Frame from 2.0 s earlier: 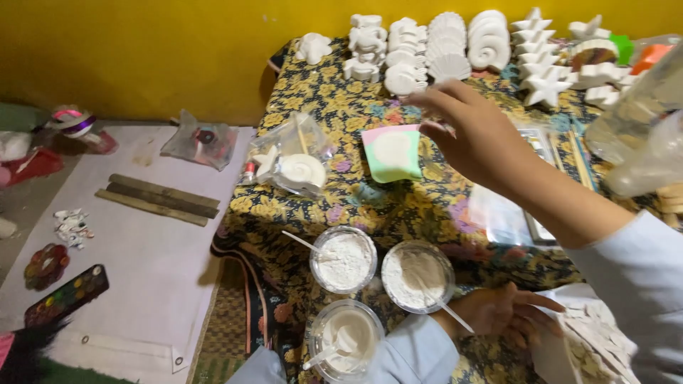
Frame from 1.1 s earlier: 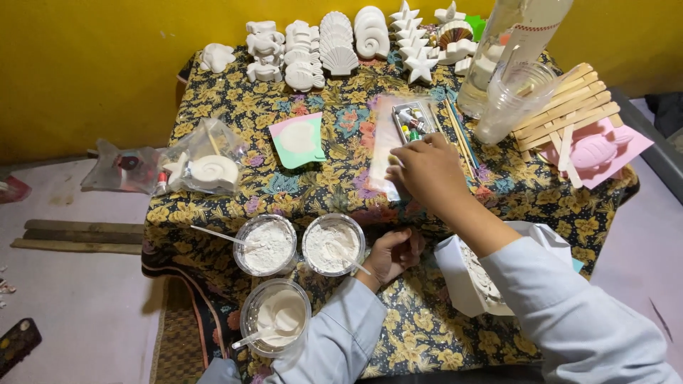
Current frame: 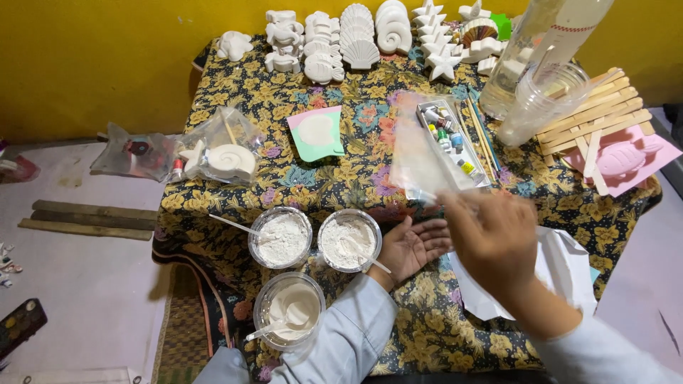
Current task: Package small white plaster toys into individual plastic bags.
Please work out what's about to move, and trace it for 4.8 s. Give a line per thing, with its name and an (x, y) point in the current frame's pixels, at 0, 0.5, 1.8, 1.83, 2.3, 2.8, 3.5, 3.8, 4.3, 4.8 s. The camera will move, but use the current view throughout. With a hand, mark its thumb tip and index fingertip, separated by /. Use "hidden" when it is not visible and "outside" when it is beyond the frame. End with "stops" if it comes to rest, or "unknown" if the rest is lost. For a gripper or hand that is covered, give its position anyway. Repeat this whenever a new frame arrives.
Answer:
clear plastic bag: (429, 179) (444, 249) (451, 261) (451, 262) (447, 266) (449, 269) (442, 292) (444, 301) (428, 319) (417, 298)
white plaster scallop shell: (361, 53) (361, 53) (361, 55) (360, 56) (358, 58) (358, 45) (441, 147) (525, 277) (508, 251) (470, 258)
left hand: (410, 217)/(444, 222) (405, 220)/(446, 219) (445, 248)/(445, 237) (445, 248)/(445, 238) (443, 250)/(443, 229) (446, 253)/(445, 246) (455, 257)/(455, 259) (460, 265)/(459, 265) (454, 283)/(451, 278) (436, 257)/(435, 255)
right hand: (453, 200)/(446, 197) (432, 310)/(428, 298) (364, 57)/(368, 38) (364, 58)/(368, 40) (367, 56)/(368, 40) (365, 44)/(366, 46) (456, 164)/(433, 152) (542, 278)/(514, 251) (522, 264)/(511, 237) (481, 269)/(473, 244)

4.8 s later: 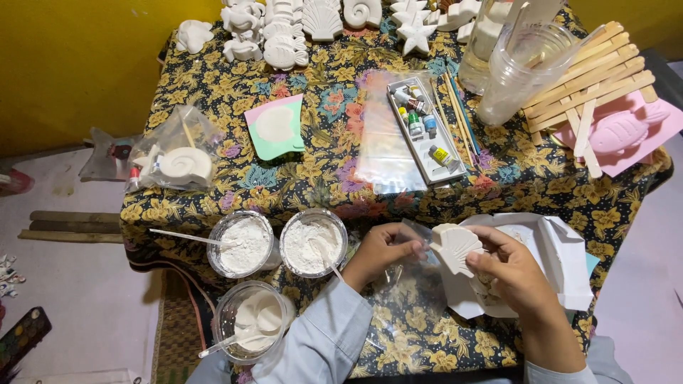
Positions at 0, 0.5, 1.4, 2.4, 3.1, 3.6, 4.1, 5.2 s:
white plaster scallop shell: (457, 247) (476, 237) (469, 242) (463, 245) (467, 246) (461, 242) (463, 240) (464, 237)
left hand: (421, 247)/(420, 245) (422, 251)/(423, 248) (424, 253)/(428, 252) (424, 239)/(430, 248) (424, 246)/(425, 243) (427, 248)/(426, 243) (426, 240)/(429, 246) (421, 246)/(425, 210)
right hand: (469, 258)/(462, 231) (489, 253)/(486, 222) (479, 253)/(478, 227) (468, 257)/(469, 227) (477, 253)/(474, 228) (469, 250)/(466, 224) (472, 244)/(463, 221) (473, 242)/(468, 221)

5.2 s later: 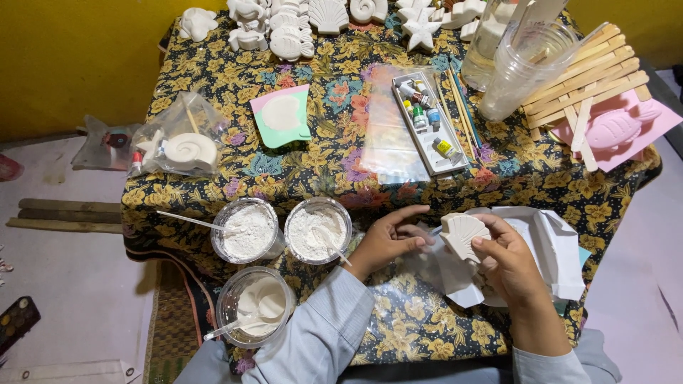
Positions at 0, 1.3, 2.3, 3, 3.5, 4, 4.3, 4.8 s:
clear plastic bag: (408, 288) (408, 292) (406, 294) (404, 300) (404, 308) stops
white plaster scallop shell: (465, 236) (464, 234) (463, 236) (454, 241) (461, 235) (455, 241) stops
left hand: (424, 243)/(429, 208) (425, 240)/(433, 235) (427, 243)/(425, 243) (426, 245)/(424, 245) (427, 254)/(426, 255) (427, 256)/(427, 255) (426, 257)/(426, 256) (427, 267)/(427, 265)
right hand: (474, 240)/(469, 220) (472, 241)/(467, 220) (467, 243)/(470, 220) (460, 248)/(461, 225) (469, 241)/(469, 221) (461, 249)/(462, 229) stops

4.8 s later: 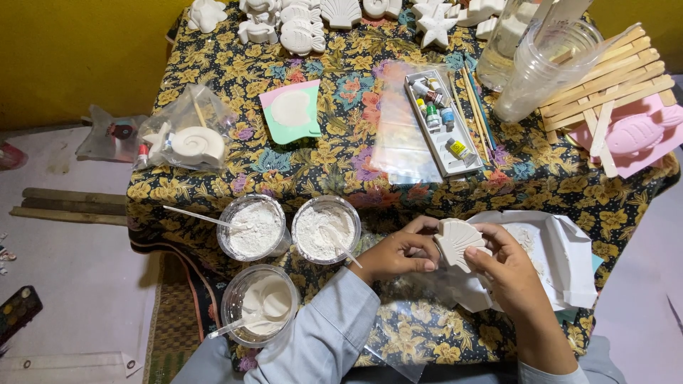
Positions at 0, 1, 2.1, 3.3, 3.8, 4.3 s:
left hand: (434, 269)/(434, 267) (435, 261)/(434, 228) (438, 263)/(446, 236) (438, 251)/(435, 233) (434, 237)/(431, 246) (431, 235)/(427, 242)

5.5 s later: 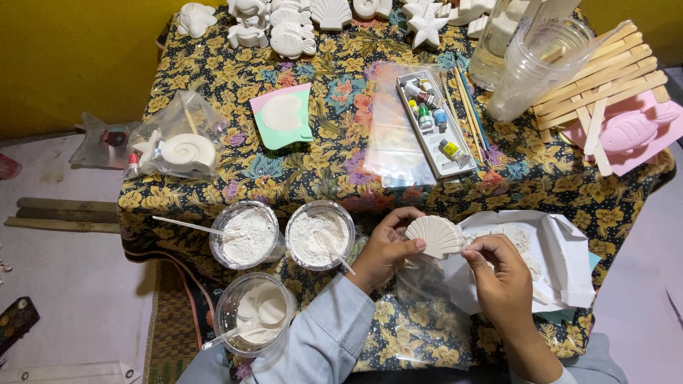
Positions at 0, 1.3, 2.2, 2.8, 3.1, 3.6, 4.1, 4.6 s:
white plaster scallop shell: (434, 236) (429, 241) (426, 251) (425, 253) (437, 267) (463, 246) (453, 259) (450, 268)
left hand: (424, 245)/(420, 216) (426, 259)/(419, 222) (419, 256)/(432, 230) (426, 250)/(434, 236) (428, 265)/(435, 232) (431, 253)/(427, 255) (420, 245)/(414, 249) (422, 253)/(415, 252)
right hand: (468, 250)/(467, 252) (461, 252)/(461, 252) (459, 260)/(454, 263) (460, 255)/(455, 225) (436, 272)/(437, 237) (469, 250)/(469, 226) (479, 243)/(461, 239) (464, 269)/(459, 245)

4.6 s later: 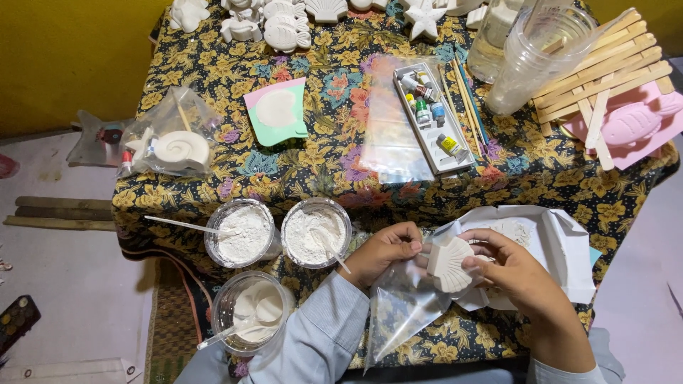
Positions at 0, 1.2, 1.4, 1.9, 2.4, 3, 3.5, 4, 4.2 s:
clear plastic bag: (411, 297) (417, 289) (424, 284) (424, 287) (422, 292) (418, 292) (417, 295) (422, 288) (423, 284)
white plaster scallop shell: (450, 263) (447, 243) (443, 233) (443, 237) (442, 247) (435, 244) (431, 255) (444, 252) (443, 252)
left hand: (422, 249)/(414, 248) (419, 231)/(416, 233) (415, 224)/(414, 226) (416, 219)/(415, 227) (427, 228)/(421, 224) (415, 217)/(416, 222) (415, 216)/(417, 213) (439, 257)/(439, 242) (437, 262)/(440, 244)
right hand: (465, 264)/(459, 240) (451, 227)/(441, 218) (480, 208)/(449, 211) (441, 228)/(435, 211) (437, 226)/(427, 222) (432, 236)/(427, 226) (425, 237)/(419, 231) (451, 222)/(442, 216) (445, 230)/(442, 224)

